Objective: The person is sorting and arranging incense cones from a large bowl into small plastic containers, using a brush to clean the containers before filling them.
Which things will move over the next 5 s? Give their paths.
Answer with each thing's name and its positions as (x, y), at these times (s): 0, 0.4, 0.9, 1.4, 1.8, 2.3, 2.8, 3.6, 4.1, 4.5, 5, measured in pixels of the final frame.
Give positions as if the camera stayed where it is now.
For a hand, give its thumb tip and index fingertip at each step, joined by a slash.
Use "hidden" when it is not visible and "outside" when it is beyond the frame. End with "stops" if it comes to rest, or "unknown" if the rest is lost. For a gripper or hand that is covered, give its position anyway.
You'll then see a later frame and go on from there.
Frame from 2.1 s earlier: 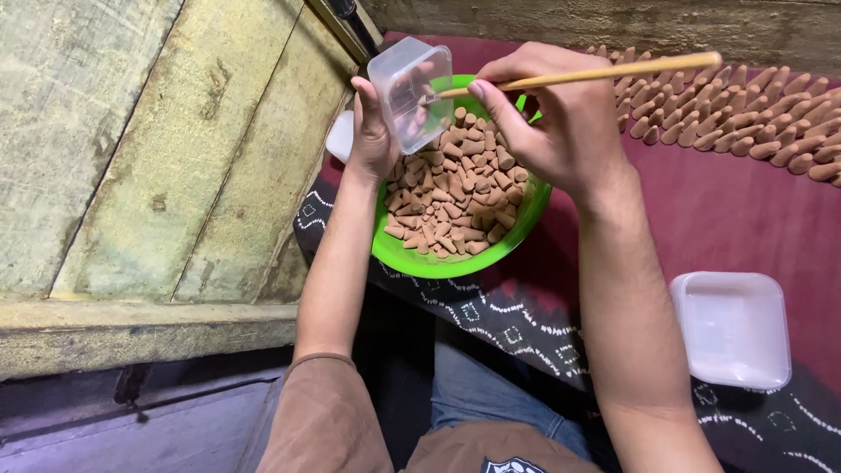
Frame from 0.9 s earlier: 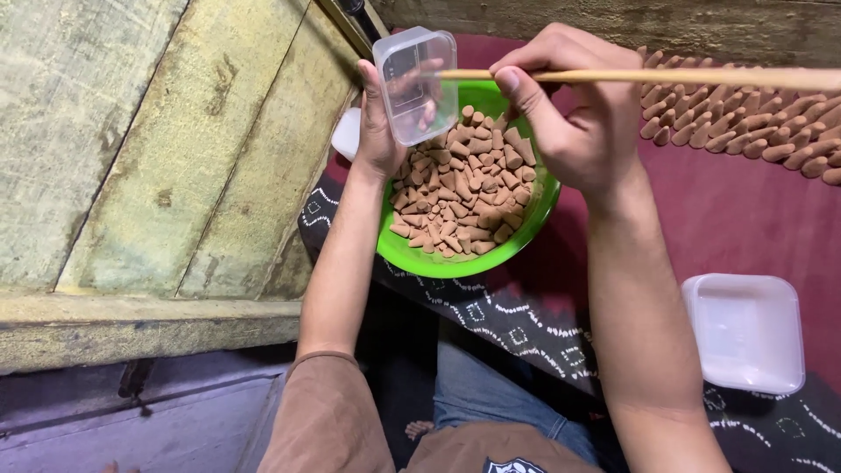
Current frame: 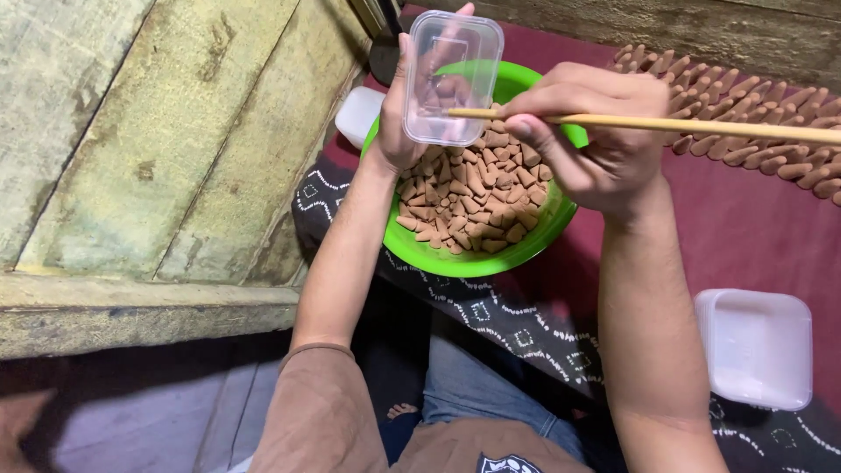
clear plastic container: (452, 78) (450, 70) (465, 41) (402, 13) outside outside outside outside (393, 9) (397, 3) outside
long wooden-handled brush: (637, 122) (587, 138) (609, 124) (535, 23) (525, 11) (530, 15) (511, 60) (520, 57) (525, 93) (536, 72) (527, 71)
left hand: (401, 43)/(464, 10) (405, 48)/(458, 26) outside outside outside outside outside outside outside outside outside
right hand: (508, 114)/(504, 118) (496, 113)/(492, 102) (554, 110)/(549, 101) (509, 11)/(511, 4) (491, 14)/outside (489, 4)/outside (456, 64)/(458, 42) (502, 83)/(499, 57) (523, 133)/(496, 104) (545, 96)/(524, 91) (511, 107)/(497, 84)

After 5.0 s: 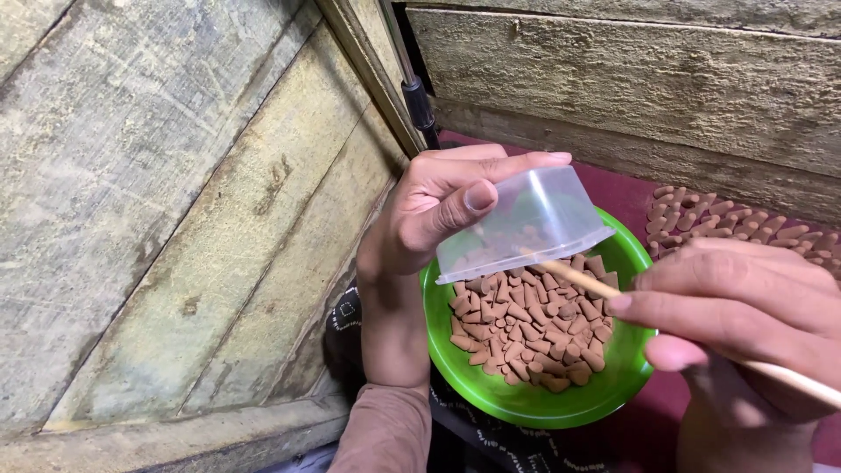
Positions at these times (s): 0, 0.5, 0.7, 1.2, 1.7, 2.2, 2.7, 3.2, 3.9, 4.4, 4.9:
clear plastic container: (523, 225) (526, 217) (529, 208) (516, 199) (512, 218) (541, 199) (558, 245) (566, 276) (505, 307) (531, 314) (539, 312)
long wooden-handled brush: (664, 317) (661, 305) (673, 315) (670, 321) (688, 327) (750, 334) outside outside (631, 311) (661, 317) outside
left hand: (490, 192)/(552, 159) (499, 181)/(552, 151) (509, 172)/(553, 138) (457, 174)/(495, 214) (438, 200)/(527, 150) (486, 156)/(560, 100) (542, 222)/(566, 168) (544, 281)/(552, 192) (464, 297)/(474, 221) (518, 335)/(506, 251) (487, 279)/(541, 291)
right hand: (657, 364)/(617, 310) (641, 337)/(615, 293) (671, 360)/(632, 301) (677, 361)/(624, 313) (667, 371)/(628, 314) (697, 352)/(685, 285) (798, 372)/(733, 307) (765, 293)/(693, 280) (555, 332)/(575, 336) (572, 334)/(572, 341) (648, 411)/(630, 406)

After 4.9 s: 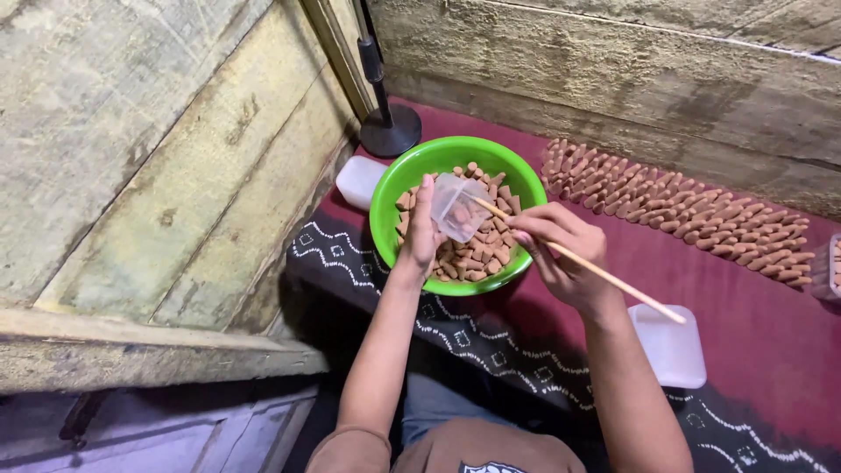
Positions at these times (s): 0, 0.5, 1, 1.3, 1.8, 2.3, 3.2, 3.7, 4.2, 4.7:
clear plastic container: (460, 206) (458, 192) (466, 192) (463, 194) (461, 206) (462, 213) (461, 208) (460, 206) (478, 203) (466, 204)
long wooden-handled brush: (568, 254) (550, 253) (563, 261) (557, 266) (535, 282) (547, 285) (559, 276) (552, 278) (547, 283) (543, 275)
left hand: (424, 178)/(463, 196) (454, 168)/(469, 192) (459, 172)/(471, 210) (452, 170)/(471, 206) (444, 180)/(462, 219) (447, 179)/(476, 186) (446, 192)/(470, 193) (449, 184)/(466, 173) (487, 213)/(475, 184) (461, 201)/(470, 187)
right hand: (517, 231)/(507, 230) (512, 230)/(501, 223) (520, 236)/(519, 233) (519, 242)/(526, 242) (504, 258)/(498, 244) (504, 263)/(505, 260) (513, 256)/(511, 254) (514, 256)/(513, 249) (506, 261)/(503, 255) (509, 252)/(505, 244)

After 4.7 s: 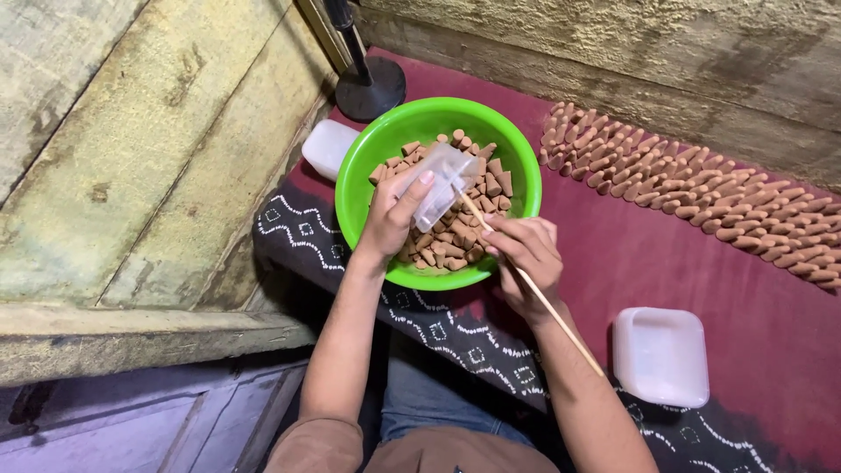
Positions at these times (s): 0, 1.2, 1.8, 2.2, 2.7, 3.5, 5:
clear plastic container: (442, 184) (470, 195) (430, 184) (434, 192) (433, 188) (427, 189) (438, 198)
long wooden-handled brush: (524, 276) (553, 265) (535, 268) (545, 272) (545, 273) (552, 277) (521, 287)
left hand: (434, 181)/(448, 163) (468, 238)/(452, 155) (393, 158)/(443, 145) (406, 159)/(447, 158) (417, 166)/(444, 177) (391, 158)/(439, 172) (411, 166)/(439, 188)
right hand: (486, 246)/(482, 236) (511, 242)/(503, 234) (499, 242)/(494, 228) (491, 249)/(483, 240) (506, 248)/(499, 235) (502, 254)/(494, 242) (492, 289)/(481, 255)

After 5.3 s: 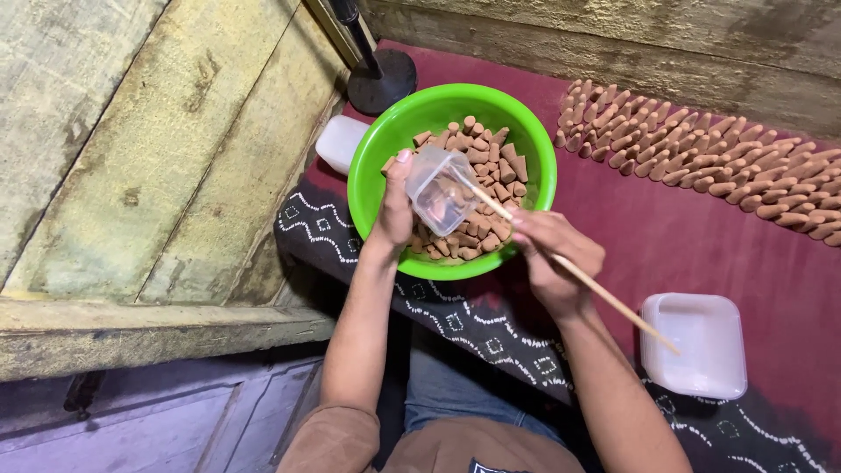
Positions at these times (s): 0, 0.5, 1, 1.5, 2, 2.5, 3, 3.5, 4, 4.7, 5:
clear plastic container: (443, 191) (450, 200) (457, 195) (453, 187) (447, 186) (442, 188) (437, 177) (456, 182) (476, 169) (470, 182) (465, 190)
long wooden-handled brush: (560, 259) (557, 258) (576, 290) (595, 268) (574, 266) (564, 270) (554, 277) (558, 273) (576, 282) (677, 278) (680, 273)
left hand: (411, 146)/(462, 160) (418, 158)/(471, 177) (429, 187)/(481, 184) (399, 178)/(465, 138) (378, 177)/(450, 141) (368, 174)/(434, 133) (373, 143)/(445, 120) (410, 145)/(491, 135) (412, 130)/(494, 154) (457, 134)/(496, 139) (462, 143)/(499, 144)
right hand: (511, 232)/(508, 227) (496, 243)/(493, 234) (507, 242)/(505, 249) (554, 221)/(530, 232) (542, 234)/(517, 252) (515, 242)/(500, 264) (522, 227)/(505, 243) (510, 217)/(498, 235) (501, 218)/(499, 240) (544, 202)/(549, 217) (539, 207)/(555, 226)

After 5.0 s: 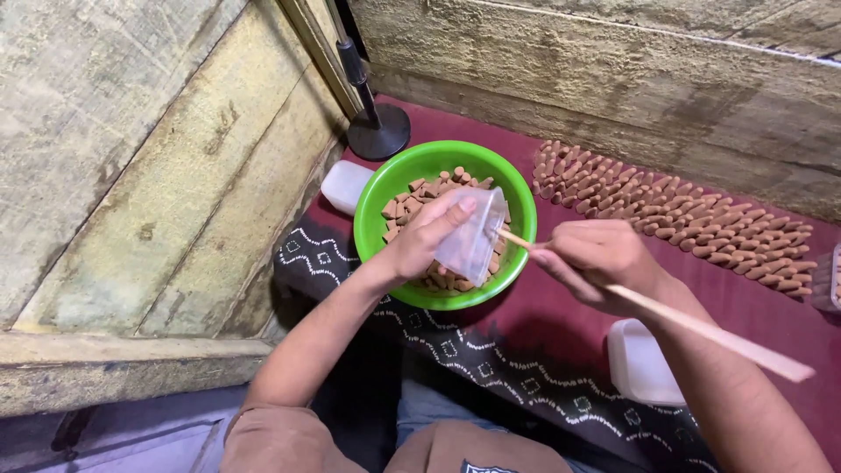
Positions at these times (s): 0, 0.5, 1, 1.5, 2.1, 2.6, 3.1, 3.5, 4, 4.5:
clear plastic container: (470, 234) (472, 231) (473, 235) (467, 226) (470, 238) (476, 230) (484, 237) (458, 237) (473, 250) (545, 302)
long wooden-handled brush: (641, 301) (679, 288) (691, 288) (684, 295) (677, 301) (792, 346) (713, 371) (657, 319) (596, 278) (800, 358)
white square plastic tub: (647, 361) (647, 361) (647, 361) (647, 361) (647, 361) (647, 361) (651, 360) (607, 324) (558, 282) (735, 354)
left hand: (471, 198)/(496, 197) (474, 196)/(497, 184) (472, 200)/(496, 191) (466, 195)/(485, 186) (470, 203)/(487, 201) (476, 243)/(468, 209) (485, 268)/(464, 220) (465, 266)/(434, 218) (477, 278)/(448, 232) (533, 334)/(528, 270)
right hand: (538, 251)/(548, 265) (596, 227)/(586, 267) (602, 238)/(588, 278) (580, 242)/(571, 281) (566, 256)/(567, 292) (824, 377)/(820, 366) (656, 355)/(680, 337) (631, 321)/(632, 303) (576, 279)/(575, 259) (772, 349)/(754, 326)

